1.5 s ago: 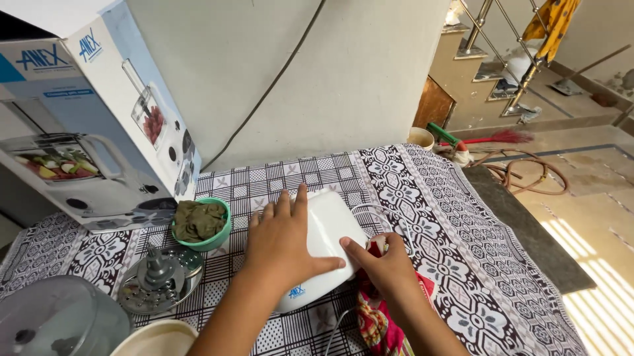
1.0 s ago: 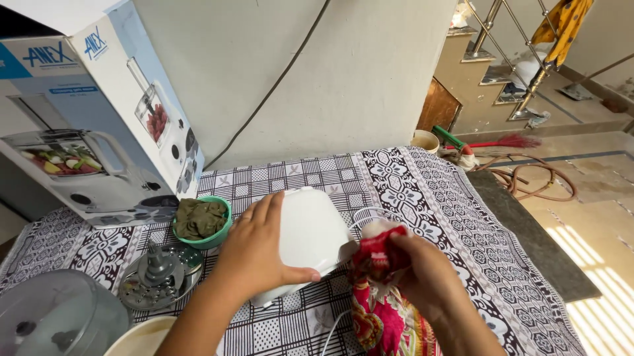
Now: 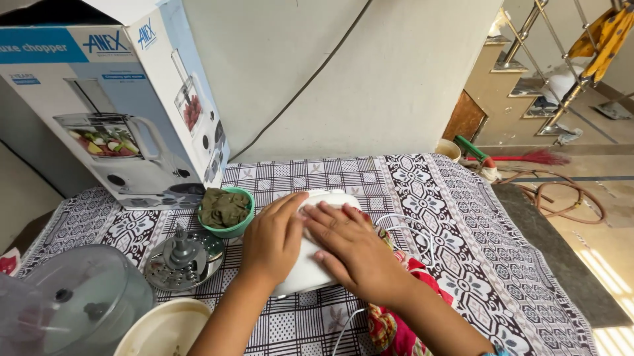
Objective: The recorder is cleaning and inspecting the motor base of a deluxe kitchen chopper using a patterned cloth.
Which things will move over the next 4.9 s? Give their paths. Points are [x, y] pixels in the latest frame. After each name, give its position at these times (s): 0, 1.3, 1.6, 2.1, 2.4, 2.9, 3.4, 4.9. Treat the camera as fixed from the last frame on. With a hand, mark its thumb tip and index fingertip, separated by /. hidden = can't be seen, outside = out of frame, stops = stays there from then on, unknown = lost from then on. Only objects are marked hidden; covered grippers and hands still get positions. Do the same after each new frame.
white chopper motor base: [307, 245] [314, 241] [316, 237] [319, 238] [323, 243] [330, 250] [339, 245] [322, 239]
red patterned cloth: [404, 305] [416, 293] [399, 310] [395, 316] [393, 316] [397, 319] [407, 321] [410, 314]
left hand: [301, 215]/[307, 193] [315, 203]/[313, 194] [312, 205]/[306, 192] [297, 210]/[296, 195] [296, 215]/[297, 200] [283, 229]/[288, 213] [360, 265]/[339, 188] [337, 259]/[321, 189]
right hand: [318, 257]/[305, 221] [319, 242]/[324, 203] [347, 206]/[349, 183] [370, 216]/[346, 230] [367, 215]/[342, 231] [376, 211]/[373, 214] [376, 220]/[386, 223] [338, 215]/[353, 190]

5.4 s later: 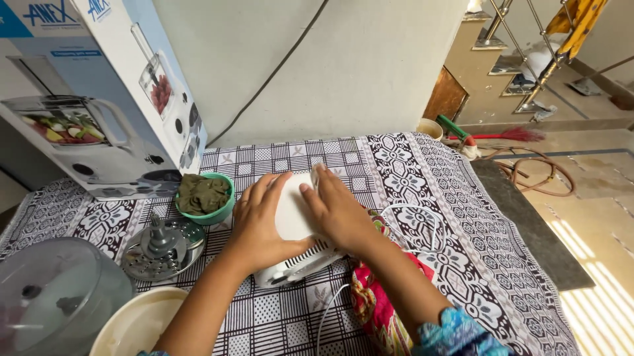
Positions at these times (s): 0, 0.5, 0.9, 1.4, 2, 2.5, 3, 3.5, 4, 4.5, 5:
white chopper motor base: [294, 227] [316, 231] [325, 234] [323, 239] [332, 227] [313, 227] [314, 225] [312, 224] [306, 223] [290, 232] [296, 230]
red patterned cloth: [384, 302] [383, 302] [383, 303] [380, 297] [395, 291] [385, 295] [381, 289] [389, 297] [390, 299] [385, 319] [377, 309]
left hand: [306, 243]/[286, 173] [319, 263]/[301, 183] [325, 272]/[315, 193] [326, 280]/[311, 199] [322, 265]/[310, 187] [319, 268]/[310, 172] [333, 261]/[319, 163] [330, 257]/[312, 163] [313, 249]/[293, 164] [298, 269]/[280, 176] [296, 281]/[275, 182]
right hand: [306, 190]/[320, 167] [346, 174]/[330, 202] [354, 187]/[338, 202] [350, 189]/[333, 205] [365, 177]/[352, 196] [320, 171]/[335, 176] [319, 174]/[337, 174] [324, 186]/[340, 189] [358, 213]/[344, 214] [293, 243]/[284, 196] [319, 184]/[326, 171]

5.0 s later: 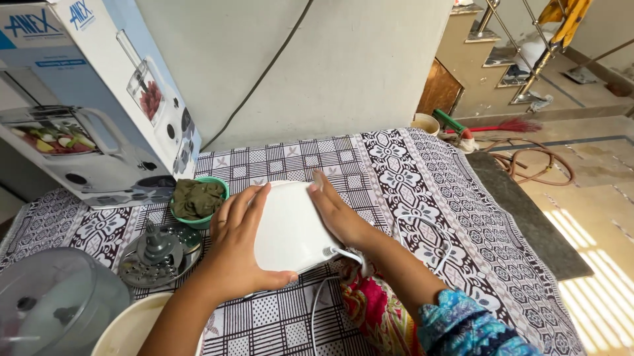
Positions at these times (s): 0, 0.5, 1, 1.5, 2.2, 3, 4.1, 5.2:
white chopper motor base: [289, 229] [290, 233] [287, 231] [286, 234] [292, 229] [289, 232] [283, 230] [271, 234]
red patterned cloth: [374, 305] [375, 310] [371, 306] [369, 302] [368, 296] [366, 296] [363, 291] [354, 288]
left hand: [292, 280]/[267, 182] [293, 279]/[268, 183] [291, 275]/[267, 182] [286, 285]/[257, 193] [263, 221]/[256, 185] [266, 204]/[259, 183] [243, 201]/[248, 186] [239, 203]/[245, 188]
right hand: [311, 183]/[319, 170] [323, 180]/[309, 175] [297, 181]/[290, 165] [325, 190]/[300, 211] [337, 193]/[313, 212] [316, 184]/[320, 177] [325, 181]/[308, 188] [275, 178]/[283, 160]

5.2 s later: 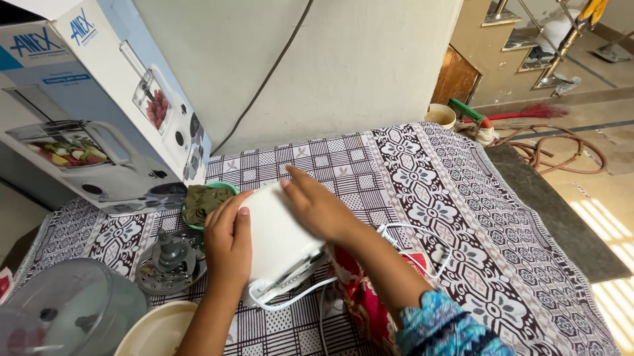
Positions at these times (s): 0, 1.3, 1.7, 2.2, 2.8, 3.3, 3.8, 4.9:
white chopper motor base: [279, 239] [284, 246] [287, 252] [285, 255] [285, 251] [276, 254] stops
red patterned cloth: [367, 295] [378, 299] [405, 290] [397, 304] [389, 309] [363, 303] [369, 307] [375, 302]
left hand: [245, 209]/[251, 193] [232, 240]/[238, 222] [257, 198]/[264, 192] [255, 201]/[258, 196] [246, 209]/[244, 198] [244, 214]/[239, 201] [243, 212]/[239, 199] [230, 218]/[229, 204]
right hand: [280, 183]/[289, 162] [286, 206]/[321, 195] [267, 228]/[296, 190] [289, 235]/[291, 200] [342, 255]/[324, 223] [314, 202]/[300, 182] [333, 238]/[309, 214] [327, 206]/[318, 214]

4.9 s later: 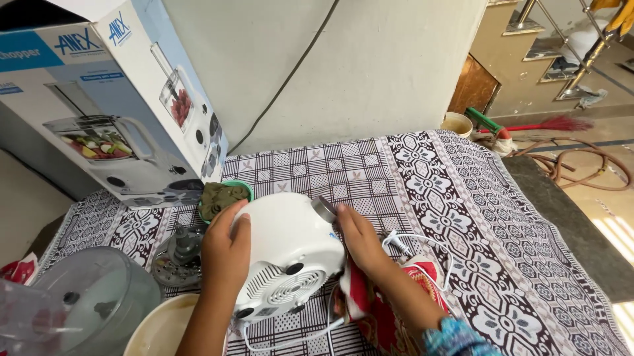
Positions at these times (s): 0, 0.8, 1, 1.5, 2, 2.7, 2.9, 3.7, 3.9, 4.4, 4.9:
red patterned cloth: [384, 307] [412, 302] [411, 301] [397, 295] [389, 297] [392, 309] [393, 309] [415, 306] [417, 308] [381, 311] [407, 309]
left hand: [246, 216]/[245, 203] [246, 219]/[252, 203] [246, 218]/[252, 204] [247, 214]/[254, 201] [263, 212]/[263, 197] [269, 210]/[266, 196] [266, 209]/[265, 196] [265, 208]/[262, 197] [268, 209]/[264, 197] [279, 203]/[272, 194] [271, 203]/[265, 197]
right hand: [339, 209]/[329, 217] [324, 231]/[332, 201] [324, 232]/[325, 200] [373, 226]/[363, 211] [377, 221]/[368, 206] [343, 228]/[338, 201] [347, 222]/[341, 206] [334, 268]/[340, 239] [324, 257]/[331, 223] [307, 203]/[332, 210] [321, 252]/[328, 217]

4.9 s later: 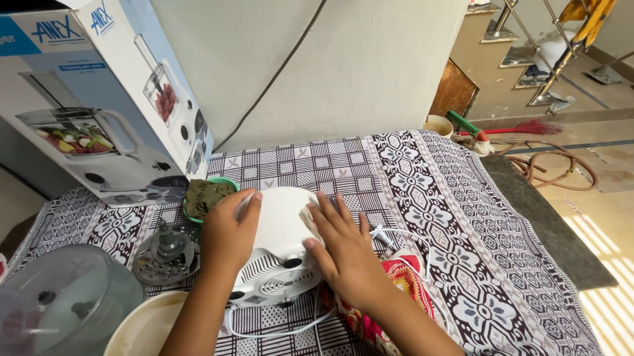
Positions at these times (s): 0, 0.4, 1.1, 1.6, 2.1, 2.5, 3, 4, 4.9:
white chopper motor base: [280, 245] [284, 247] [298, 256] [307, 251] [306, 250] [301, 250] [300, 250] [300, 247] [307, 253]
red patterned cloth: [391, 297] [399, 298] [381, 294] [394, 282] [386, 283] [405, 289] [399, 288] [401, 287] [395, 288]
left hand: [258, 196]/[252, 191] [263, 201]/[256, 190] [288, 220]/[277, 186] [288, 205]/[288, 186] [280, 205]/[285, 186] [279, 206]/[283, 187] [280, 204]/[286, 186] [275, 202]/[283, 185] [279, 195]/[298, 187]
right hand: [308, 243]/[315, 210] [329, 268]/[328, 230] [354, 234]/[349, 244] [426, 206]/[400, 219] [400, 196]/[381, 193] [324, 234]/[326, 207] [314, 240]/[346, 205] [305, 242]/[305, 206] [291, 233]/[286, 216]

